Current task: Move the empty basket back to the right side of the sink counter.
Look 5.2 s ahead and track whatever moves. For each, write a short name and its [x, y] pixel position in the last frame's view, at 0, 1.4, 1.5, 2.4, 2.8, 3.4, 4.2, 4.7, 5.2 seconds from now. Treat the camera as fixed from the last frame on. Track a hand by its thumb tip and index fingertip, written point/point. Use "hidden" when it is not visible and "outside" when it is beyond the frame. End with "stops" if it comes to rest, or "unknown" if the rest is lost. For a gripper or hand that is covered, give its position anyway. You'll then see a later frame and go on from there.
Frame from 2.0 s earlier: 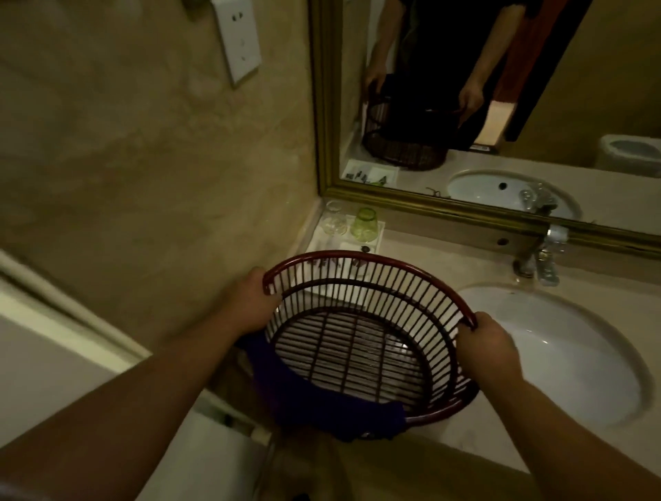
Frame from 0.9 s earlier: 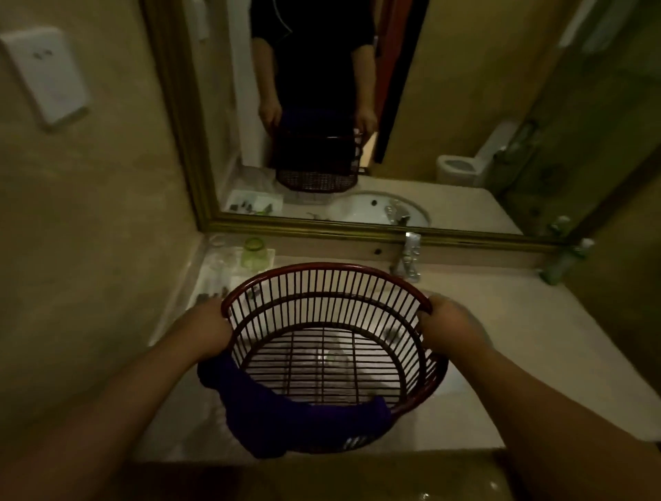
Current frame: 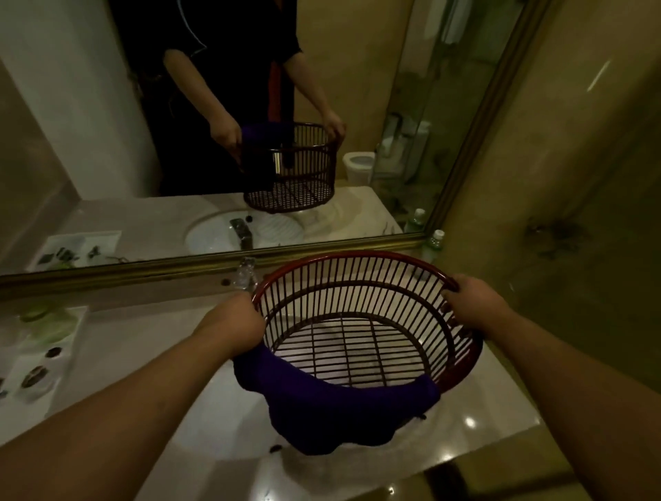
dark red plastic basket: [356, 336] [393, 279] [393, 279] [389, 280] [390, 281] [390, 281] [390, 276] [397, 276] [397, 276]
purple towel: [328, 408] [399, 310] [398, 309] [396, 309] [396, 309] [396, 309] [400, 308] [401, 299] [392, 297]
left hand: [254, 314]/[257, 313] [347, 257]/[351, 263] [345, 258]/[350, 263] [338, 253]/[337, 254] [338, 254]/[337, 254] [338, 255]/[336, 255] [357, 252]/[338, 249] [365, 271]/[348, 271] [362, 278]/[357, 273]
right hand: [444, 291]/[439, 293] [453, 239]/[449, 240] [453, 239]/[449, 239] [448, 239]/[444, 239] [448, 239]/[445, 240] [448, 239]/[445, 239] [448, 238]/[453, 237] [446, 261]/[458, 269] [443, 285]/[465, 276]

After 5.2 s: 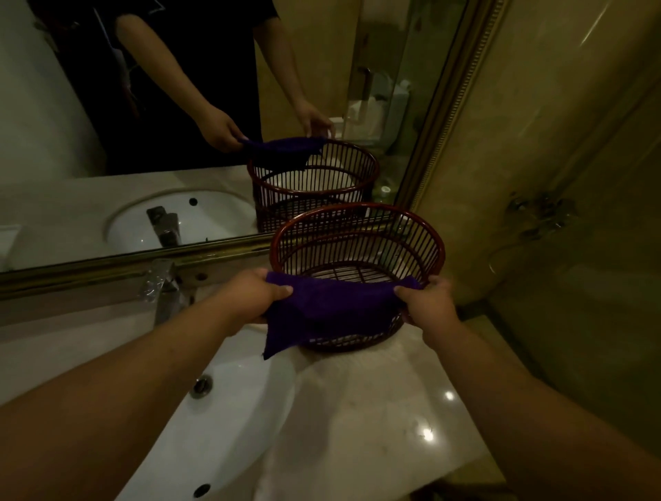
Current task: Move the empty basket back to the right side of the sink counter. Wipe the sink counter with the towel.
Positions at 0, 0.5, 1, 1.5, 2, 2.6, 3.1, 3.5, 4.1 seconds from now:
purple towel: [333, 310] [311, 321] [189, 370] [96, 413] [20, 469] [51, 358] outside outside outside
left hand: [291, 290]/[286, 282] [244, 293]/[244, 288] [102, 334]/[111, 331] [51, 387]/[64, 391] outside outside outside outside outside
right hand: [398, 291]/[427, 277] [381, 305]/[382, 295] [279, 327]/[278, 320] [117, 389]/[115, 379] [31, 440]/[27, 435] [47, 346]/[60, 331] outside outside outside

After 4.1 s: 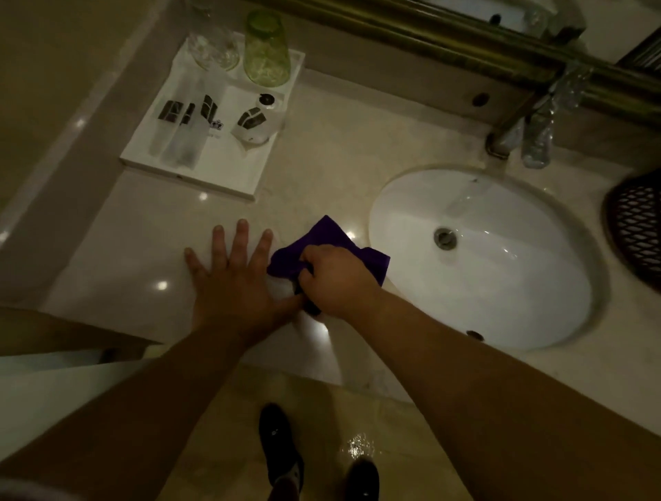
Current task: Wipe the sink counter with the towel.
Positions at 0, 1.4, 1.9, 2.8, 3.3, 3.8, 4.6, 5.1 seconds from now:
purple towel: [326, 256] [444, 347] [530, 377] [571, 387] [577, 388] [603, 344] [608, 326] outside
left hand: [307, 290]/[265, 231] [405, 365]/[367, 286] [499, 411]/[468, 324] [500, 407]/[465, 326] [503, 410]/[467, 327] [526, 339]/[514, 310] [611, 292]/[626, 285] outside
right hand: [302, 265]/[303, 265] [420, 351]/[412, 344] [499, 372]/[488, 368] [545, 378]/[543, 389] [549, 378]/[544, 381] [656, 324]/[649, 329] [601, 333]/[611, 297] outside

